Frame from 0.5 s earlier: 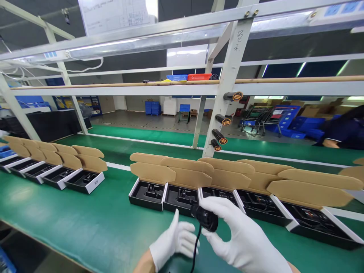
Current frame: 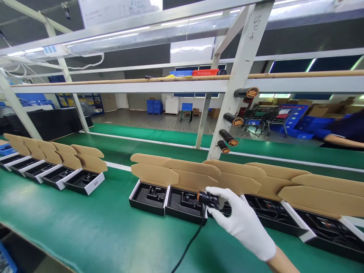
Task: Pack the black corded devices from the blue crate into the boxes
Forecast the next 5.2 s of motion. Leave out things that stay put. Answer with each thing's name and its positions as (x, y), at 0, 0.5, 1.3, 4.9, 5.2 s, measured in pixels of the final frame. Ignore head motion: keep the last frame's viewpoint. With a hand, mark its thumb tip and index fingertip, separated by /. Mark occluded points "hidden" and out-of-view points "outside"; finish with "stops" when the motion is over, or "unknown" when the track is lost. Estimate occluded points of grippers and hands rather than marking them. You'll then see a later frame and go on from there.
black corded device: (210, 200) (195, 201) (194, 200) (213, 201) (213, 201)
black corded device: hidden hidden hidden (245, 256) (198, 215)
right hand: (211, 202)/(206, 188) (197, 199)/(196, 200) (198, 200)/(195, 203) outside (229, 159)/(236, 160)

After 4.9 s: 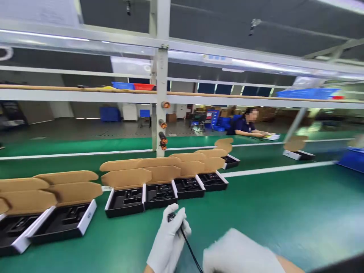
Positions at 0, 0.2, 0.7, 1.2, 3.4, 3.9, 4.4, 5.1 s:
black corded device: (173, 218) (145, 206) (144, 204) (140, 205) (139, 195) (119, 205) (130, 189) (133, 204)
left hand: (183, 206)/(176, 203) (143, 192)/(150, 203) (144, 194)/(147, 198) (139, 188)/(146, 196) unknown
right hand: (206, 262)/(217, 272) (166, 154)/(171, 153) (163, 144)/(167, 145) (160, 158)/(163, 159) (141, 196)/(139, 193) (114, 215)/(112, 201) (129, 190)/(127, 183) (137, 204)/(140, 201)

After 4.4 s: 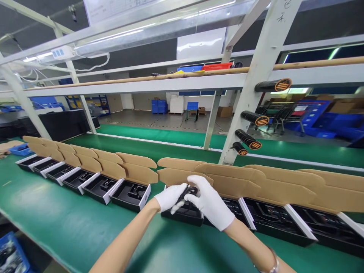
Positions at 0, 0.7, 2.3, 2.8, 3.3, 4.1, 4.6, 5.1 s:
black corded device: (189, 193) (187, 207) (228, 207) stops
black corded device: hidden hidden hidden hidden outside (208, 230) (214, 241) (211, 225)
open box with black tray: (182, 206) (182, 206) hidden (224, 209) stops
open box with black tray: (130, 195) (130, 195) (130, 195) (130, 195) (130, 195) (130, 195) (130, 195) (148, 202)
open box with black tray: (102, 187) (102, 187) (102, 187) (102, 187) (102, 187) (102, 187) (102, 187) (116, 192)
left hand: (188, 184)/(184, 206) (187, 217)/(183, 215) unknown
right hand: (188, 194)/(185, 184) (192, 210)/(194, 208) unknown

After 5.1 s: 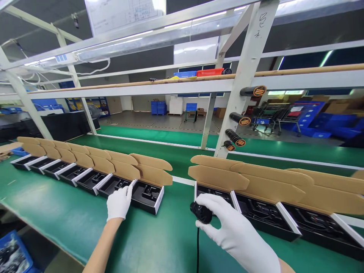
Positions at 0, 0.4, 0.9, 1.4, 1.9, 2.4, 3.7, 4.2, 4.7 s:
black corded device: (202, 212) (201, 211) (188, 187) (173, 203) (178, 195) (182, 191) (188, 198) stops
open box with black tray: (263, 216) (263, 216) (263, 216) (263, 216) (263, 216) (263, 216) (263, 216) (263, 216) (257, 212)
open box with black tray: (321, 231) (321, 231) (321, 231) (321, 231) (321, 231) (321, 231) (302, 202) (311, 196) (321, 191)
open box with black tray: (147, 196) (180, 198) (176, 197) (176, 197) (176, 197) (176, 197) (178, 198) (184, 199) (184, 199)
open box with black tray: (117, 187) (143, 193) stops
open box with black tray: (93, 181) (93, 181) (93, 181) (93, 181) (93, 181) (93, 181) (93, 181) (91, 178) (112, 186)
left hand: (131, 186)/(129, 187) (165, 194)/(165, 189) unknown
right hand: (202, 217)/(195, 202) (201, 217)/(198, 200) (191, 189)/(189, 182) (175, 212)/(169, 192) (183, 190)/(177, 180) (184, 189)/(180, 184) (296, 202)/(291, 201) unknown

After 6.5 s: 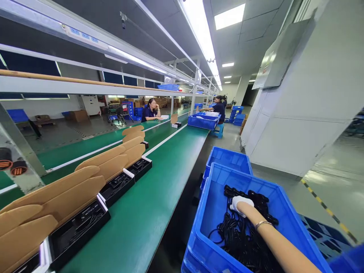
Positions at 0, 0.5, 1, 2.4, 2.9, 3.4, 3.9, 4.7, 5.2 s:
black corded device: (234, 206) (232, 196) (84, 266) outside outside outside (24, 261) outside outside
right hand: (227, 202)/(230, 202) (230, 190)/(237, 203) (104, 256)/(117, 256) outside outside outside (34, 252)/(33, 254) outside (6, 271)/outside

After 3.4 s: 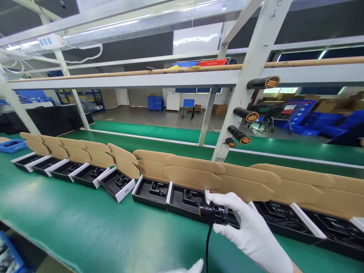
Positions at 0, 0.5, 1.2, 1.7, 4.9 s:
black corded device: (213, 214) (199, 198) (193, 196) (194, 196) (198, 198)
left hand: (202, 267)/(209, 271) (155, 242)/(156, 231) (184, 194)/(180, 179) (200, 205)/(198, 201) unknown
right hand: (211, 217)/(207, 198) (202, 197)/(200, 197) (189, 192)/(191, 197) (199, 198)/(195, 195) unknown

